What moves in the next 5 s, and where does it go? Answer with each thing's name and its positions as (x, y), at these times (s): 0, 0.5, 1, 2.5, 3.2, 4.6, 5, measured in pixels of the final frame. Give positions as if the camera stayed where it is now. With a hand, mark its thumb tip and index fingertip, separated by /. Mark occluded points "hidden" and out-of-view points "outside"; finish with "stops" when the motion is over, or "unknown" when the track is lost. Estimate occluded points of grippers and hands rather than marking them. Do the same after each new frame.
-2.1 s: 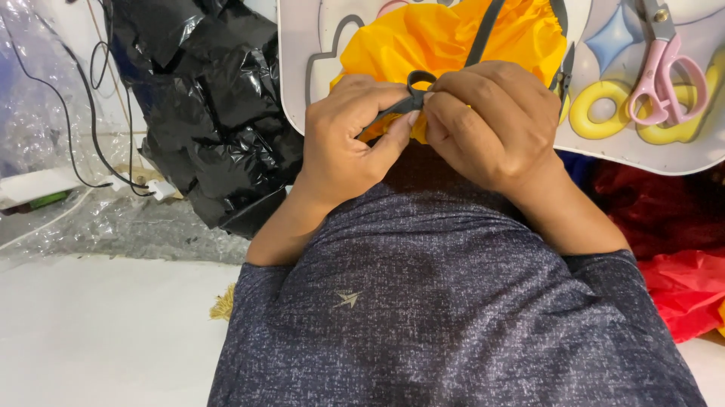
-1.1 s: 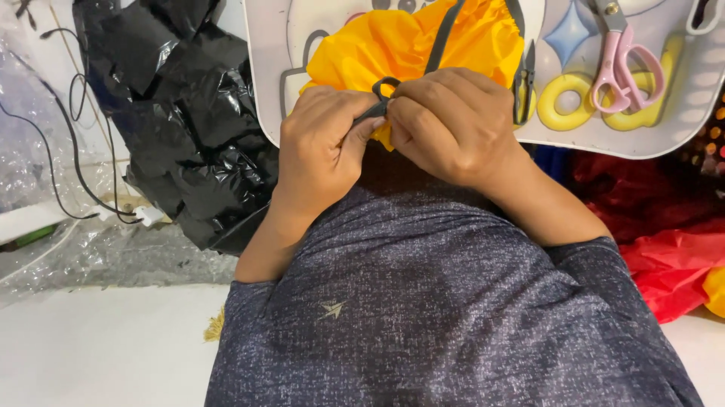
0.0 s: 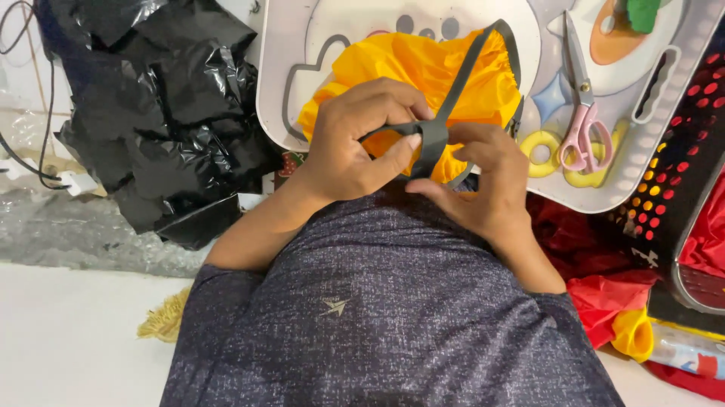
yellow fabric cover with dark gray trim: (425, 90) (407, 84) (401, 72) (391, 41) (415, 50) (442, 80) (444, 79)
pink-handled scissors: (585, 99) (585, 99) (590, 99) (538, 112) (474, 138) stops
left hand: (419, 134)/(411, 138) (424, 165)/(403, 168) (352, 56)/(369, 56) (364, 26)/(376, 34) (385, 50)/(396, 57) (411, 91)/(417, 91) (411, 95)/(415, 94)
right hand: (407, 189)/(462, 154) (442, 114)/(420, 112) (603, 132)/(634, 131) (479, 171)/(503, 152) (467, 166)/(498, 157) (494, 146)/(510, 155) (488, 153)/(509, 151)

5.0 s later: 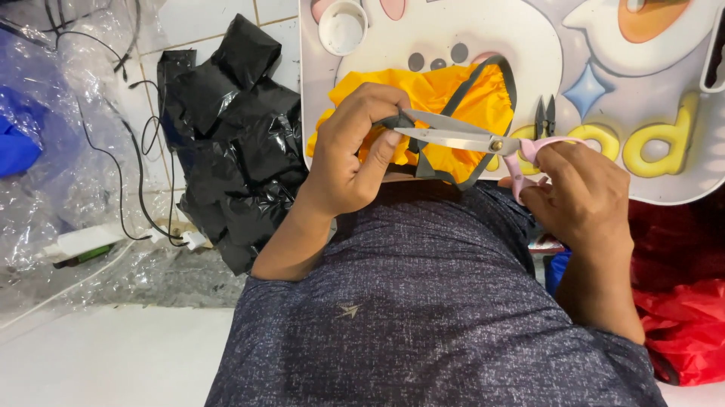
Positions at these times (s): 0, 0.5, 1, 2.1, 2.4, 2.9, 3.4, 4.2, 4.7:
yellow fabric cover with dark gray trim: (425, 107) (426, 113) (416, 112) (408, 114) (420, 112) (426, 111) stops
pink-handled scissors: (504, 146) (502, 144) (500, 140) (502, 147) (485, 156) (479, 153) (488, 150) (491, 152) (511, 152)
left hand: (397, 128)/(405, 125) (392, 133)/(400, 122) (382, 131)/(392, 128) (375, 127)/(386, 121) (382, 123)/(389, 112) (387, 120)/(398, 119) (388, 121)/(394, 113) stops
right hand: (515, 158)/(534, 153) (523, 154)/(538, 150) (525, 153)/(542, 150) (515, 162)/(528, 162) (486, 172)/(506, 172) (490, 178)/(494, 164) (491, 168)/(511, 168) (492, 170)/(514, 164) (517, 172)/(528, 171)

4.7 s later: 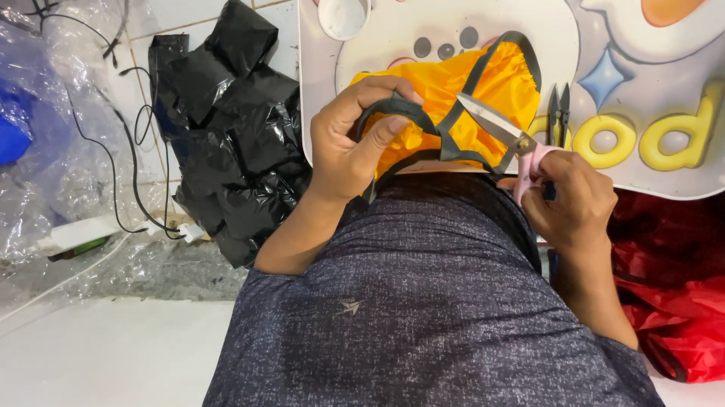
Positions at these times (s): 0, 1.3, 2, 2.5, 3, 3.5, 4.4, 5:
yellow fabric cover with dark gray trim: (442, 104) (446, 105) (446, 101) (427, 100) (417, 105) (430, 96) (446, 98) (458, 93)
pink-handled scissors: (526, 146) (504, 148) (512, 148) (668, 86) (655, 67) stops
left hand: (402, 115)/(411, 103) (405, 115)/(415, 103) (410, 120)/(416, 111) (398, 118)/(401, 112) (387, 121)/(408, 114) (422, 146)/(423, 139) (405, 150)/(406, 156) (415, 132)/(418, 131)
right hand: (530, 166)/(543, 166) (504, 167)/(531, 161) (524, 158)/(538, 173) (677, 141)/(679, 148) (654, 141)/(684, 146) (427, 157)/(429, 93) (438, 147)/(462, 129) (441, 141)/(449, 134)

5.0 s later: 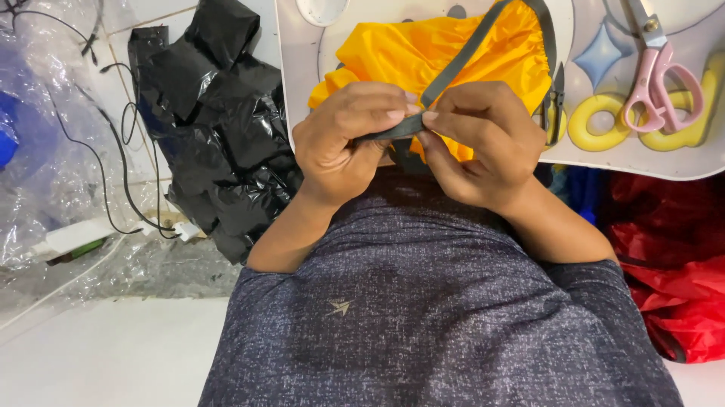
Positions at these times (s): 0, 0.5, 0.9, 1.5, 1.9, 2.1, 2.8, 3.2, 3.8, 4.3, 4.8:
left hand: (397, 119)/(400, 118) (391, 122)/(407, 114) (396, 122)/(410, 112) (380, 111)/(409, 115) (409, 111)/(406, 108) (402, 108)/(409, 109) (417, 119)/(413, 111) (410, 112)/(413, 112) stops
right hand: (427, 127)/(435, 119) (423, 124)/(427, 115) (422, 115)/(427, 126) (433, 114)/(435, 125) (462, 101)/(462, 101) (432, 116)/(431, 114) (433, 114)/(438, 117) (454, 101)/(451, 109) (442, 107)/(437, 125) (457, 117)/(467, 125) (417, 131)/(418, 119)

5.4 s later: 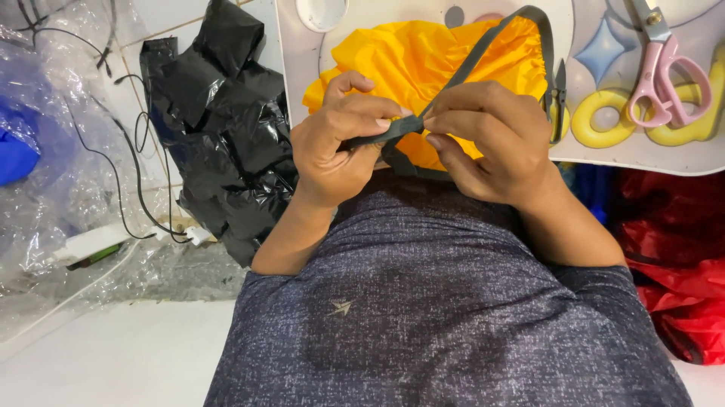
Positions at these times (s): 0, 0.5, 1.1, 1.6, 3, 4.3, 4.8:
yellow fabric cover with dark gray trim: (436, 79) (434, 72) (434, 65) (434, 67) (411, 97) (406, 102) (405, 100)
pink-handled scissors: (658, 32) (658, 32) (658, 32) (658, 32) (648, 36) (485, 143) (478, 146)
left hand: (395, 126)/(382, 132) (383, 120)/(388, 134) (398, 120)/(399, 131) (403, 121)/(402, 132) (370, 117)/(349, 130) (358, 113)/(353, 118) (358, 111)/(350, 119)
right hand: (432, 127)/(433, 122) (429, 118)/(431, 121) (433, 115)/(430, 123) (430, 120)/(426, 119) (646, 114)/(665, 99) (488, 172)/(510, 155) (482, 162)/(498, 158)

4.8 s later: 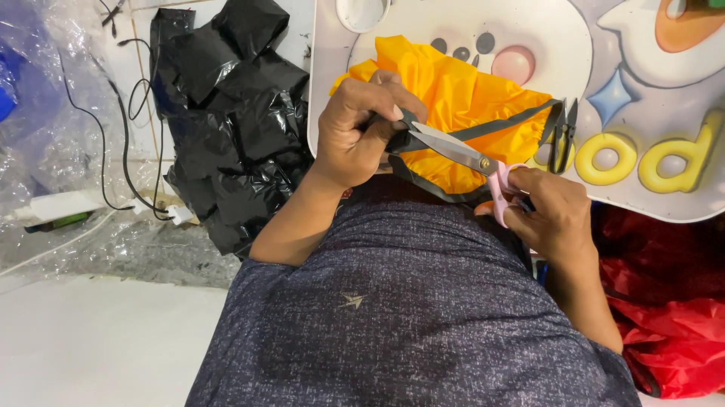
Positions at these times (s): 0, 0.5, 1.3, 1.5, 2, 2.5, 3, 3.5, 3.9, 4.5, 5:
yellow fabric cover with dark gray trim: (447, 111) (446, 110) (447, 110) (447, 110) (448, 109) (449, 108) (450, 111) (453, 114) (451, 115) (434, 109) (425, 102)
pink-handled scissors: (491, 167) (494, 169) (486, 170) (493, 170) (496, 172) (495, 167) (489, 171) (545, 153) (661, 109) (642, 99) (595, 103)
left hand: (399, 114)/(391, 120) (397, 118)/(391, 119) (398, 112)/(388, 118) (396, 113)/(389, 118) (400, 115)/(395, 125) (402, 117)/(396, 121) (393, 112)/(381, 108) (395, 113)/(388, 106) (421, 108)/(422, 98) (397, 107)/(428, 96) (431, 121)/(447, 106)
right hand: (491, 184)/(508, 182) (476, 211)/(509, 185) (468, 204)/(500, 187) (470, 213)/(507, 187) (490, 196)/(523, 198) (488, 192)/(516, 188) (469, 214)/(505, 186) (499, 188)/(528, 181) (656, 171)/(661, 174) (647, 143)/(665, 152) (471, 174)/(528, 132)

